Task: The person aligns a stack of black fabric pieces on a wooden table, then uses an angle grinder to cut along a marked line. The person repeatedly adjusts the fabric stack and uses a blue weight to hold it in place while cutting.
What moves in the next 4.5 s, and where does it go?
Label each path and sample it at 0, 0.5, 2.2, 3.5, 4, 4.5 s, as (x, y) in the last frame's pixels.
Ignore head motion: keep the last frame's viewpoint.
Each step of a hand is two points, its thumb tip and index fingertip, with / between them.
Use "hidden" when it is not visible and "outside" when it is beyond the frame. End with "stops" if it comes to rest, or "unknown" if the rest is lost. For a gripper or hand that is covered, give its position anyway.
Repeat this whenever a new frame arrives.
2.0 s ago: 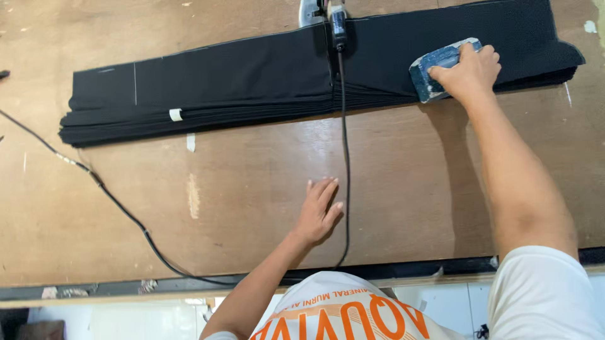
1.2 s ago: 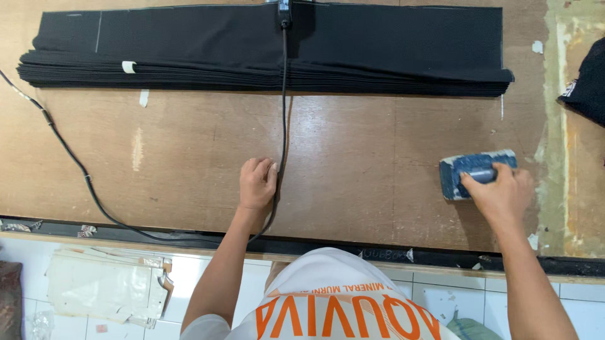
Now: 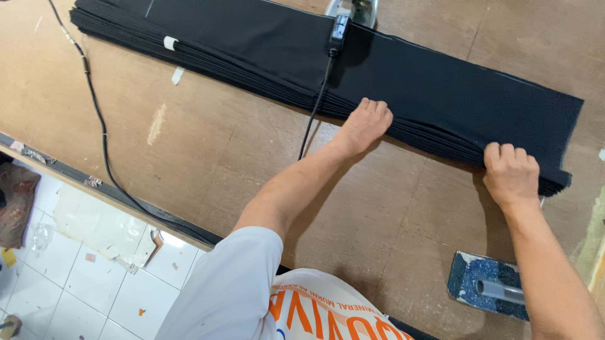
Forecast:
blue weight with handle: (492, 286) (492, 286) hidden (187, 138) (194, 156) (194, 156)
stack of black fabric without a label: (451, 106) (505, 134) (408, 124) (408, 124) (408, 124) hidden
left hand: (376, 123)/(380, 113) (430, 165)/(441, 148) outside (5, 217)/(7, 216) (44, 161)/(47, 154) (25, 133)/(25, 128)
right hand: (498, 162)/(495, 154) (558, 204)/(560, 200) unknown

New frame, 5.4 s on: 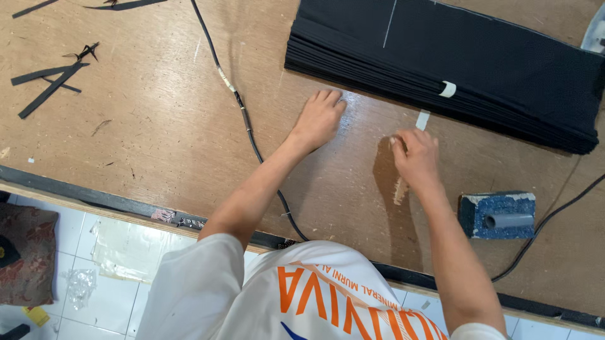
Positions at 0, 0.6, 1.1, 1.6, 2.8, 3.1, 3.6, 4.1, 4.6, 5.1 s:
left hand: (336, 113)/(342, 104) (344, 99)/(351, 80) (345, 99)/(354, 82) (354, 98)/(361, 86) (356, 98)/(361, 86) (354, 97)/(360, 85) (351, 96)/(361, 76) (353, 98)/(360, 83) (354, 104)/(363, 88) (352, 100)/(362, 83)
right hand: (394, 141)/(396, 137) (401, 105)/(400, 94) (407, 108)/(411, 101) (426, 101)/(426, 104) (386, 106)/(386, 93) (387, 108)/(388, 95) (385, 111)/(385, 98) (385, 111)/(385, 94) (384, 118)/(385, 98) (405, 113)/(414, 104)

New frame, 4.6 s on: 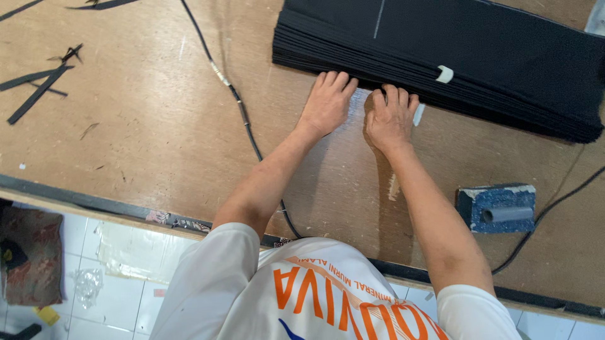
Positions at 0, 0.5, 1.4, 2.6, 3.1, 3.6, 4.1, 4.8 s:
left hand: (345, 97)/(353, 80) (343, 93)/(352, 74) (345, 92)/(355, 74) (347, 93)/(359, 74) (346, 91)/(358, 67) (347, 91)/(353, 73) (344, 91)/(354, 69) (350, 91)/(358, 75)
right hand: (376, 110)/(377, 90) (398, 104)/(407, 95) (392, 102)/(397, 94) (394, 104)/(400, 90) (394, 102)/(401, 88) (393, 101)/(399, 100) (393, 99)/(399, 91) (393, 102)/(397, 85)

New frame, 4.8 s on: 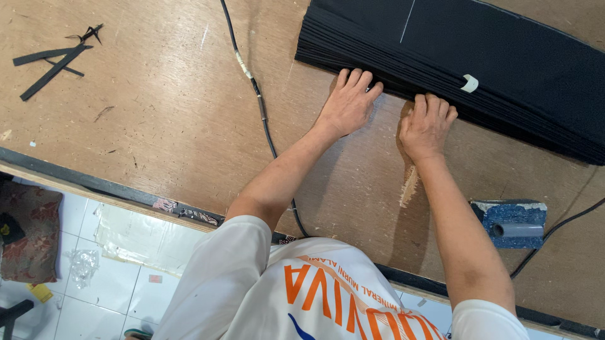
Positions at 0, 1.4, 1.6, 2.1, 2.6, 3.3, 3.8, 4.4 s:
left hand: (369, 99)/(378, 83) (374, 84)/(380, 72) (377, 76)/(381, 62) (374, 67)/(369, 63) (354, 42)/(344, 42) (361, 54)/(372, 37) (369, 60)/(381, 44) (378, 56)/(380, 49)
right hand: (410, 113)/(417, 97) (380, 92)/(379, 77) (375, 84)/(373, 75) (376, 77)/(376, 66) (385, 76)/(391, 63) (396, 73)/(406, 61) (399, 75)/(404, 69) (399, 75)/(402, 69)

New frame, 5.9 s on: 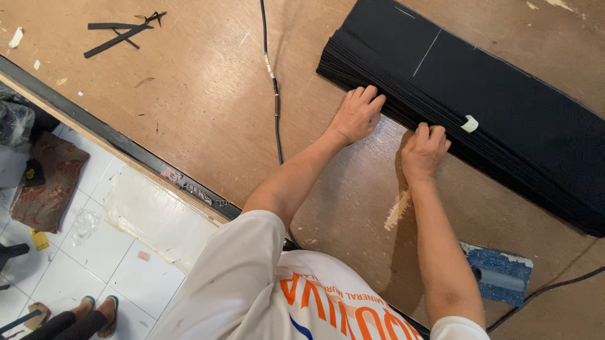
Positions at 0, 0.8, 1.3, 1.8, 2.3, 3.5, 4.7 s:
left hand: (379, 109)/(385, 96) (378, 112)/(381, 105) (381, 106)/(376, 107) (367, 100)/(365, 92) (370, 97)/(367, 87) (367, 94)/(354, 75) (367, 100)/(374, 85)
right hand: (418, 128)/(420, 123) (412, 130)/(414, 119) (388, 128)/(386, 111) (406, 122)/(411, 120) (406, 122)/(410, 121) (405, 125)/(409, 125) (403, 112)/(407, 110)

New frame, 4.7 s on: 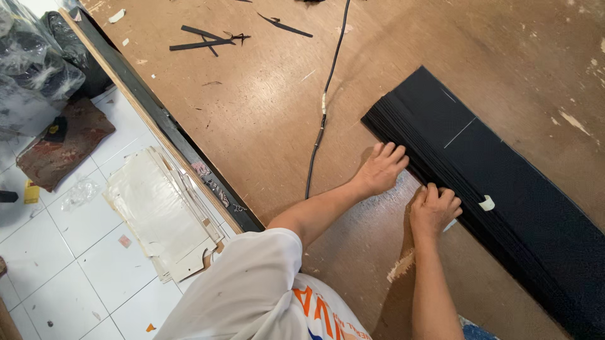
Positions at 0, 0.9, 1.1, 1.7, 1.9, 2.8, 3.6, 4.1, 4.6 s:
left hand: (396, 168)/(406, 157) (402, 164)/(413, 156) (402, 165)/(414, 156) (399, 179)/(411, 166) (398, 179)/(409, 167) (394, 181)/(407, 170) (395, 182)/(404, 172) (408, 174)/(406, 168) (417, 180)/(414, 175)
right hand: (423, 187)/(428, 187) (423, 187)/(428, 186) (423, 188)/(428, 188) (419, 199)/(425, 198) (419, 199)/(427, 196) (415, 200)/(425, 197) (415, 199)/(421, 194) (416, 196)/(420, 185) (418, 190)/(426, 184)

